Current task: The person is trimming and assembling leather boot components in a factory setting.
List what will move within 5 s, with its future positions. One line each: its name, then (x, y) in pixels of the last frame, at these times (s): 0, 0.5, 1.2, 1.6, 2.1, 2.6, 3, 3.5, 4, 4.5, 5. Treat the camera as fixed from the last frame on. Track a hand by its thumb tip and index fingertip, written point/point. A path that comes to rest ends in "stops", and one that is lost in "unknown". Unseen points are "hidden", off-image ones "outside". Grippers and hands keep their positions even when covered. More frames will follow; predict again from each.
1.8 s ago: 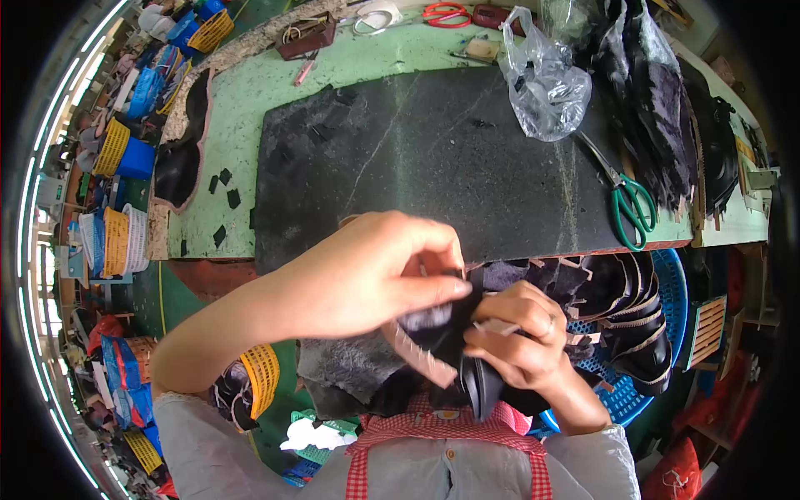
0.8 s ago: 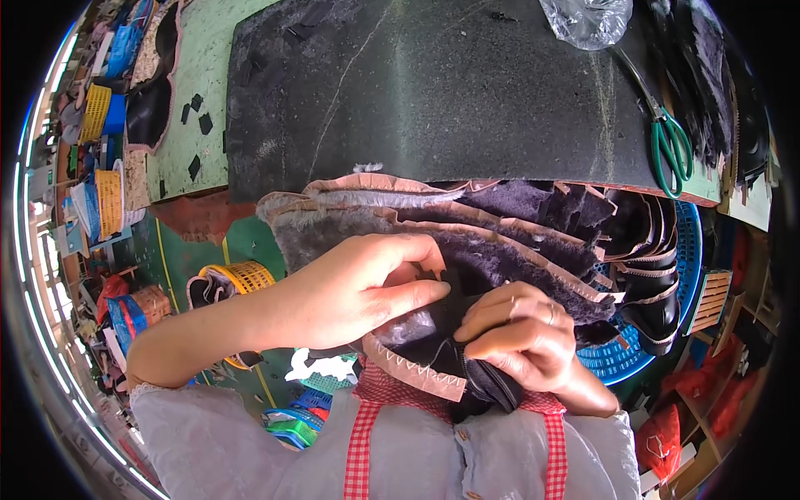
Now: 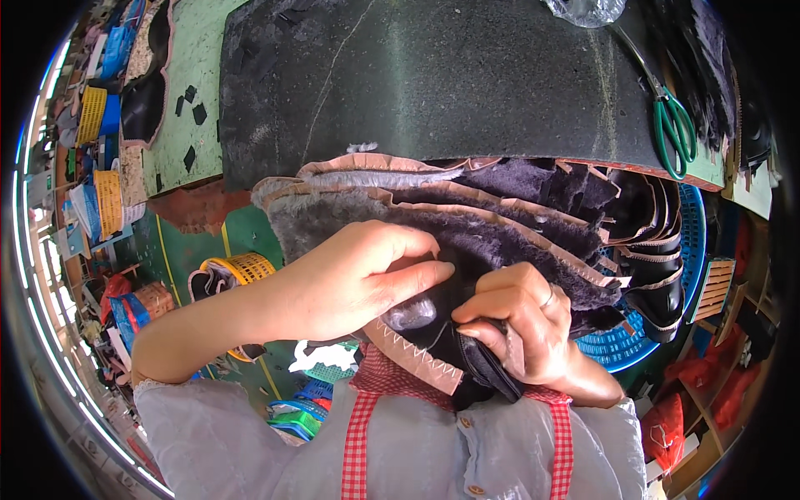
black leather boot upper with fur lining: (444, 340) (453, 340) (449, 336) (450, 340) (457, 337) (461, 344) (457, 347) (456, 345) (453, 345) stops
left hand: (440, 279)/(423, 288) (439, 285)/(427, 292) (436, 323)/(421, 314) (437, 304)/(421, 309) (445, 290)/(438, 294) (450, 300)/(450, 297) (449, 308)/(454, 298) (439, 307)/(448, 292) stops
right hand: (455, 331)/(465, 313) (496, 313)/(454, 295) (472, 366)/(464, 341) (478, 356)/(460, 332) (472, 330)/(476, 304) (473, 322)/(483, 302) (468, 331)/(475, 306) (466, 333)/(471, 307) (465, 329)/(470, 304) (462, 334)/(466, 310) (458, 338)/(461, 315)

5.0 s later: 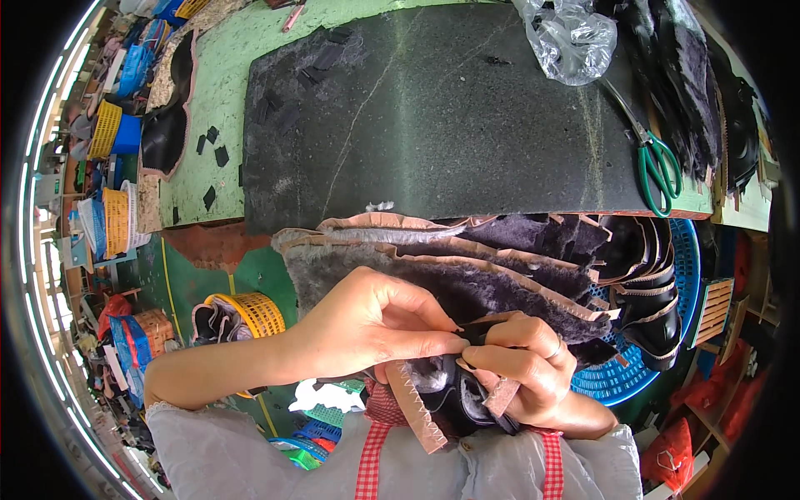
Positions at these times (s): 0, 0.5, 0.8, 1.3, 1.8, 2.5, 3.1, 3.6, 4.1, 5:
black leather boot upper with fur lining: (452, 381) (458, 366) (465, 369) (453, 209) (414, 219) (373, 252) (410, 208) (426, 196) (463, 187) (468, 219)
green-handled scissors: (648, 144) (648, 144) (648, 144) (648, 144) (648, 144) (648, 144) (648, 144) (638, 145) (611, 67) (587, 161)
left hand: (446, 352)/(450, 336) (452, 341)/(447, 339) (443, 370)/(437, 338) (422, 251)/(434, 218) (391, 258)/(413, 219) (322, 240)/(370, 179) (339, 264)/(366, 167) (388, 174)/(435, 126) (433, 181)/(445, 171) (525, 197)/(508, 138)
right hand: (461, 374)/(464, 353) (474, 395)/(463, 374) (479, 395)/(473, 383) (474, 244)/(502, 230) (438, 280)/(455, 256) (466, 271)/(479, 164) (502, 188)/(554, 198) (659, 196)/(666, 170) (563, 111)/(574, 98) (515, 157)/(573, 148)

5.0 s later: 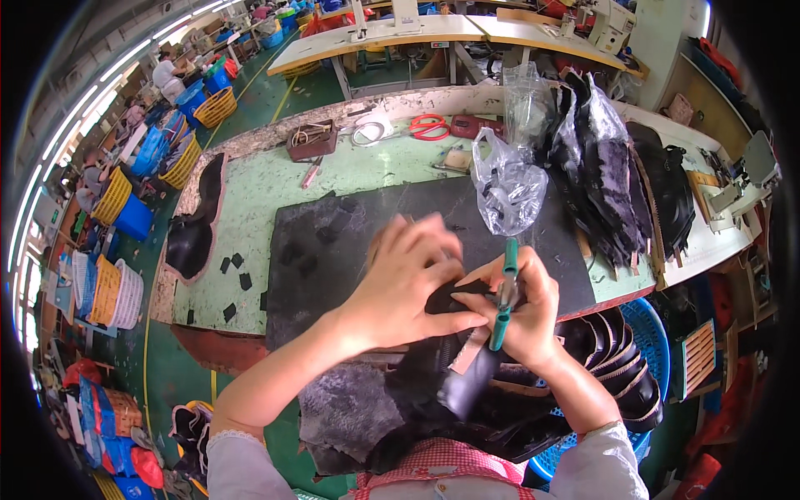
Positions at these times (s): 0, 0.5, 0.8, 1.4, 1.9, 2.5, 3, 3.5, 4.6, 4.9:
black leather boot upper with fur lining: (438, 337) (369, 392) (372, 375) (347, 149) stops
black leather boot upper with fur lining: (394, 419) (394, 419) (394, 419) (394, 419) (394, 419) (394, 419) (394, 419) (394, 419) (396, 402) (402, 409)
green-handled scissors: (508, 290) (484, 348) (516, 318) (577, 248) stops
left hand: (471, 318)/(461, 284) (442, 357)/(439, 362) (428, 316)/(406, 310) (371, 187)/(366, 168) (480, 152)/(480, 171) (475, 154)/(476, 164) (465, 191)/(461, 173) (302, 391)/(341, 386) (399, 414)/(386, 407) (404, 408)/(399, 398)
right hand: (465, 296)/(497, 284) (479, 384)/(481, 344) (502, 343)/(520, 344) (534, 228)/(519, 220) (538, 194)/(530, 188) (490, 178)/(493, 165) (479, 257)/(468, 245) (509, 234)/(498, 232) (401, 421)/(387, 405) (413, 427)/(396, 412)

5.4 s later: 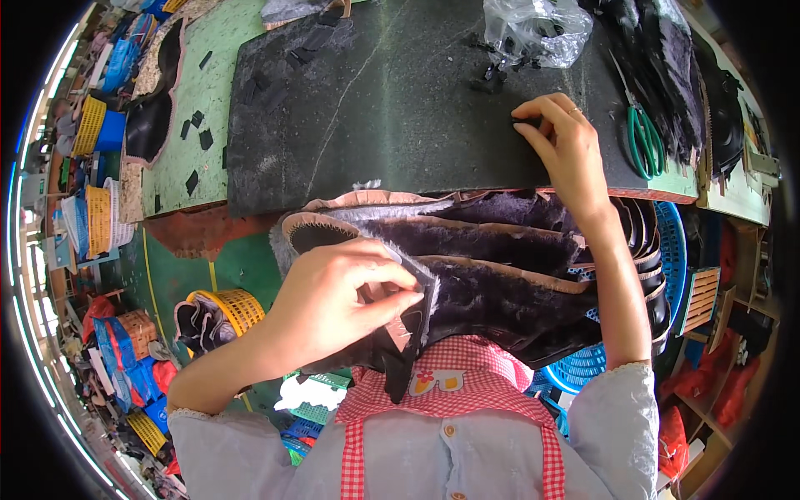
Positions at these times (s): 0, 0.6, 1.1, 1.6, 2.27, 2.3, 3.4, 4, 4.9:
black leather boot upper with fur lining: (419, 306) (414, 317) (419, 317) (421, 321) (422, 322) (423, 323) (398, 296) (395, 299) (404, 290)
small black zipper slider: (522, 120) (427, 283) (433, 277) (423, 286) (424, 289) (424, 289) (382, 322) (377, 323) (389, 296)
left hand: (404, 297)/(407, 282) (401, 295)/(400, 286) (407, 293)/(405, 284) (409, 294)/(408, 289) (412, 291)/(412, 284) (411, 291)/(413, 283) (362, 319)/(363, 310) (358, 325)/(359, 315) (376, 293)/(389, 289)
right hand: (525, 129)/(524, 113) (437, 295)/(425, 274) (453, 287)/(440, 262) (448, 293)/(428, 248) (449, 283)/(421, 248) (449, 284)/(424, 250) (427, 293)/(403, 235) (401, 276)/(386, 233) (477, 284)/(422, 258)

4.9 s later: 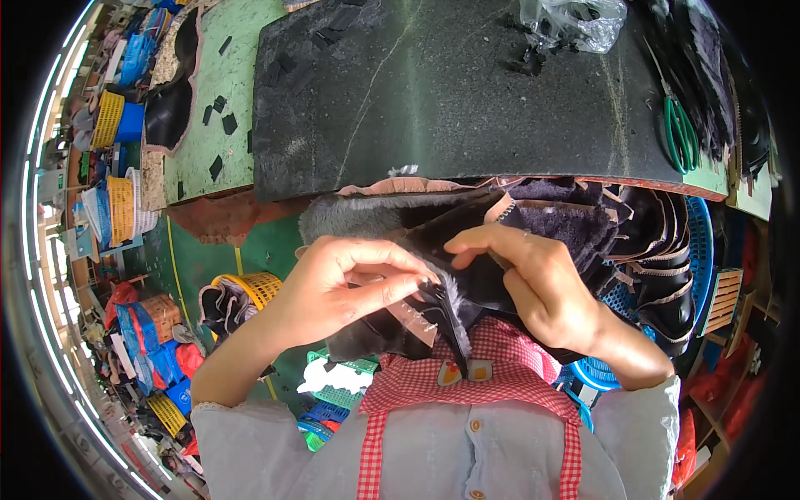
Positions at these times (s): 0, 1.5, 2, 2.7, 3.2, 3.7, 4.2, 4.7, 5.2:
black leather boot upper with fur lining: (438, 278) (447, 277) (445, 277) (445, 283) (434, 168) (422, 177) (430, 181) (440, 196) (443, 203)
small black zipper slider: (428, 287) (454, 298) (453, 296) hidden hidden hidden hidden hidden hidden
left hand: (413, 283)/(426, 279) (432, 303)/(436, 287) (433, 299)/(433, 291) (426, 299)/(419, 288) (412, 224)/(409, 145) (413, 243)/(436, 227) (431, 279)/(457, 248) (456, 268)/(467, 230) (422, 248)/(440, 193)
right hand: (516, 276)/(461, 247) (472, 312)/(482, 302) (465, 309)/(463, 295) (473, 321)/(504, 294) (457, 206)/(481, 180) (453, 233)/(467, 209) (508, 140)/(514, 125) (520, 111)/(531, 97) (501, 209)/(560, 32)

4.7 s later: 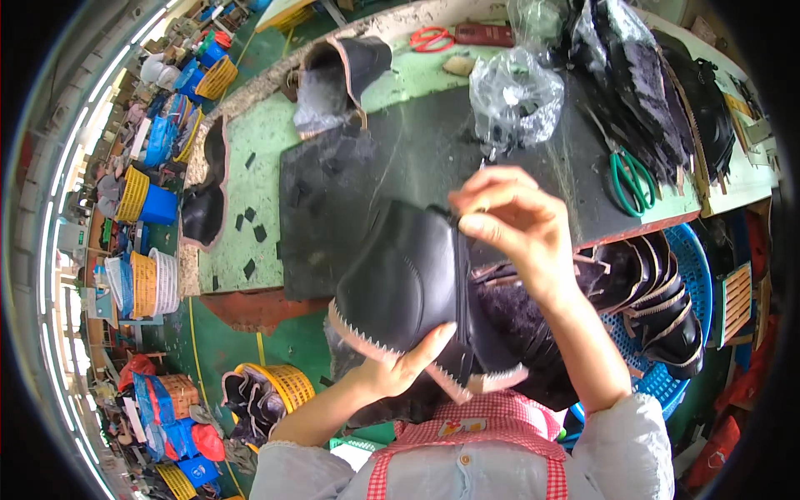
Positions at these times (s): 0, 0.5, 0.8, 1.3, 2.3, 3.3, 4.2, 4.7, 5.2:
black leather boot upper with fur lining: (419, 294) (422, 298) (425, 289) (370, 233) (419, 270) (430, 279) (440, 276) (379, 349) (341, 142)
green-handled scissors: (619, 155) (619, 155) (619, 155) (619, 155) (555, 151) (464, 187) (493, 191) (500, 282) (613, 155)
left hand: (440, 342)/(445, 314) (416, 331)/(429, 290) (413, 349)/(416, 287) (329, 191)/(373, 157) (384, 218)/(409, 186) (399, 224)/(401, 212) (463, 245)/(438, 207) (429, 293)/(418, 300) (329, 206)/(297, 194)
right hand: (461, 230)/(468, 219) (448, 297)/(468, 178) (460, 280)/(493, 180) (573, 231)/(568, 217) (503, 203)/(511, 160) (451, 220)/(462, 189) (455, 216)/(475, 189) (489, 331)/(498, 279) (594, 173)/(618, 188)

